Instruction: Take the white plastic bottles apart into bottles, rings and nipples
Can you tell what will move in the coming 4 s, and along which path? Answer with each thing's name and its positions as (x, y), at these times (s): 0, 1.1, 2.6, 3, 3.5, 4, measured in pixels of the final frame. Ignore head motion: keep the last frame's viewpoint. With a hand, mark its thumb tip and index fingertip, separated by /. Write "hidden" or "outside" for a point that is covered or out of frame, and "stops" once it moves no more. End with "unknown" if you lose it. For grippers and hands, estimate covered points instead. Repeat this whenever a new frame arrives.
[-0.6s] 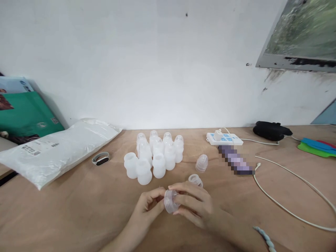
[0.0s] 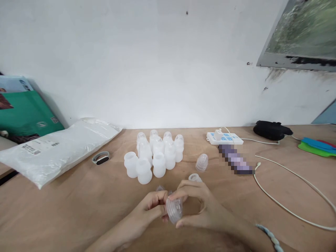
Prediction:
translucent screw ring: (173, 209) (202, 182) hidden hidden (204, 184) (204, 184)
clear bottle nipple: (177, 208) (160, 200) hidden hidden (160, 201) (160, 201)
white plastic bottle: (146, 154) (146, 154) (159, 204) (177, 204) (132, 216) (154, 212)
clear dome cap: (144, 144) (144, 144) (188, 192) (198, 186) (231, 142) (211, 173)
translucent screw ring: hidden hidden (179, 195) (189, 192) (149, 195) (167, 191)
clear bottle nipple: hidden hidden hidden (195, 186) (158, 186) (173, 182)
left hand: (175, 209)/(169, 215) (152, 192)/(148, 203) (184, 198)/(181, 180) (174, 208)/(175, 201) (144, 218)/(145, 192) (169, 218)/(169, 189)
right hand: (174, 233)/(169, 204) (201, 176)/(205, 178) (182, 192)/(183, 188) (190, 182)/(194, 187) (232, 138)/(233, 141) (213, 166)/(214, 167)

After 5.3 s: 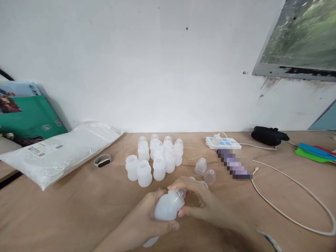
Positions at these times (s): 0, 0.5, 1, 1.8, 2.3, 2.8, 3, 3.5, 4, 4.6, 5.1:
white plastic bottle: (163, 212) (168, 213) (168, 214) (141, 142) (146, 155) (146, 155) (147, 158) stops
translucent screw ring: (177, 199) (178, 204) (181, 204) (186, 181) (185, 184) (183, 185) (183, 184) (181, 183) (174, 195) (180, 199) (193, 169)
clear bottle nipple: (182, 193) (184, 199) (187, 198) (192, 180) (189, 182) (188, 183) (188, 183) (185, 183) (180, 195) (183, 196) (169, 181)
left hand: (177, 222)/(179, 202) (166, 216)/(169, 206) (176, 234)/(176, 215) (145, 137)/(142, 134) (149, 155)/(145, 146) (149, 156)/(145, 151) (151, 149)/(145, 145) (181, 183)/(181, 193) (182, 194)/(181, 201) (179, 201)/(178, 206) (166, 179)/(165, 187)
right hand: (175, 220)/(167, 190) (179, 210)/(174, 188) (182, 219)/(175, 196) (187, 191)/(185, 175) (186, 192)/(183, 176) (185, 193)/(182, 178) (183, 193)/(182, 177) (184, 193)/(182, 188) (178, 204)/(176, 196) (180, 213)/(174, 190) (195, 168)/(190, 162)

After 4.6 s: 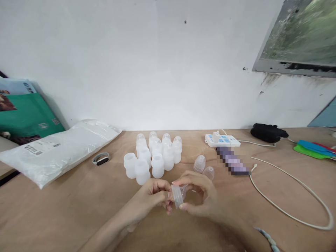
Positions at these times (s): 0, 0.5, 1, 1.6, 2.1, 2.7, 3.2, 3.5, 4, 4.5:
translucent screw ring: (177, 196) (190, 166) (194, 160) (192, 167) (194, 178) stops
clear bottle nipple: (182, 193) (167, 179) (166, 183) (166, 190) stops
white plastic bottle: (141, 146) (141, 146) (141, 146) (141, 146) (141, 146) (141, 146) (142, 144) (130, 139) (175, 195) (164, 222)
clear dome cap: (140, 138) (140, 138) (140, 138) (140, 138) (140, 138) (140, 138) (140, 137) (124, 118) (187, 184) (202, 175)
translucent screw ring: hidden hidden hidden hidden hidden hidden hidden (125, 127) (180, 189) (180, 206)
clear bottle nipple: hidden hidden hidden hidden hidden hidden hidden (124, 119) (186, 184) (187, 199)
left hand: (177, 198)/(176, 203) (164, 176)/(163, 184) (153, 179)/(160, 181) (155, 183)/(159, 190) (159, 178)/(162, 182) (134, 140)/(137, 132) (141, 145)/(140, 141) (135, 131)/(129, 126) (171, 195)/(175, 187) (173, 243)/(174, 216)
right hand: (178, 210)/(172, 187) (193, 165)/(188, 159) (195, 160)/(191, 153) (192, 168)/(188, 162) (194, 175)/(193, 180) (195, 174)/(197, 177) (195, 172)/(197, 176) (197, 166)/(194, 171) (180, 183)/(182, 183) (206, 164)/(205, 171)

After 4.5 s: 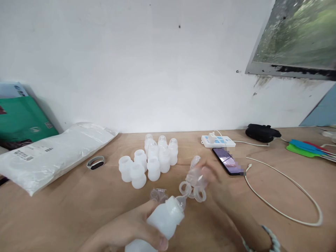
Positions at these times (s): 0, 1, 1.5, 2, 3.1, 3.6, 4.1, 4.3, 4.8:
white plastic bottle: (156, 227) (166, 208) (161, 214) (160, 214) (113, 169) (117, 155) (132, 154) stops
clear dome cap: (196, 178) (205, 173) stops
translucent screw ring: (175, 209) (175, 198) (173, 204) (173, 204) (185, 175) (184, 175) (184, 175) (181, 177) (170, 194)
clear bottle nipple: (182, 202) (183, 193) (180, 199) (180, 199) (192, 173) (191, 174) (190, 174) (187, 175) (177, 193)
left hand: (167, 249)/(169, 220) (160, 217)/(167, 207) unknown
right hand: (200, 167)/(200, 173) (169, 198)/(174, 198) (173, 208)/(166, 194) (172, 219)/(165, 190) (183, 180)/(183, 169) (183, 179)/(184, 169) (183, 180)/(183, 170) (181, 183)/(182, 171) (174, 203)/(172, 198)

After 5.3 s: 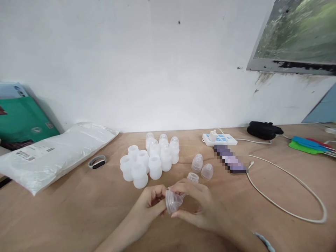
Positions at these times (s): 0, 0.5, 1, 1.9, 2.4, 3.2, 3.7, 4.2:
translucent screw ring: (171, 202) (211, 150) (194, 171) (194, 181) stops
clear bottle nipple: (177, 200) (165, 186) (156, 179) (150, 194) (150, 196) (150, 196) hidden hidden
white plastic bottle: (154, 151) (154, 151) (154, 151) (154, 151) (154, 151) (150, 129) (148, 196) (164, 202)
clear dome cap: (154, 143) (154, 143) (154, 143) (154, 143) (154, 143) (141, 110) (179, 189) (187, 187)
screw ring with nipple: hidden hidden hidden hidden hidden (145, 118) (173, 191) (179, 193)
left hand: (178, 201)/(170, 210) (164, 184)/(161, 194) (152, 175)/(153, 185) (144, 190)/(145, 200) (150, 164)/(149, 166) (148, 113)/(142, 111) (179, 198)/(178, 176) (170, 214)/(168, 202)
right hand: (171, 217)/(166, 197) (209, 153)/(208, 143) (197, 176)/(191, 170) (194, 186)/(193, 179) (189, 180)/(193, 176) (194, 168)/(195, 173) (180, 195)/(176, 179) (181, 193)/(180, 186)

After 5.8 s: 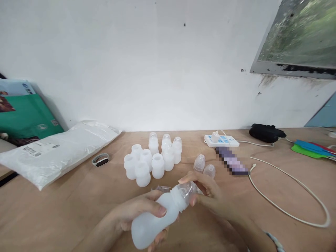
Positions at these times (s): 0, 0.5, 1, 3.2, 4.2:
white plastic bottle: (153, 222) (164, 209) (153, 210) (170, 206) (155, 141)
clear dome cap: (188, 191) (186, 186) (204, 161) (213, 168) (213, 168)
screw ring with nipple: (180, 197) (180, 191) (175, 185) (182, 196) (193, 175)
left hand: (167, 214)/(176, 215) (178, 217)/(175, 202) (168, 204)/(172, 202) (181, 222)/(177, 207) (161, 141)/(157, 131)
right hand: (189, 203)/(180, 186) (192, 182)/(185, 179) (204, 163)/(203, 155) (180, 206)/(176, 193) (190, 184)/(188, 168)

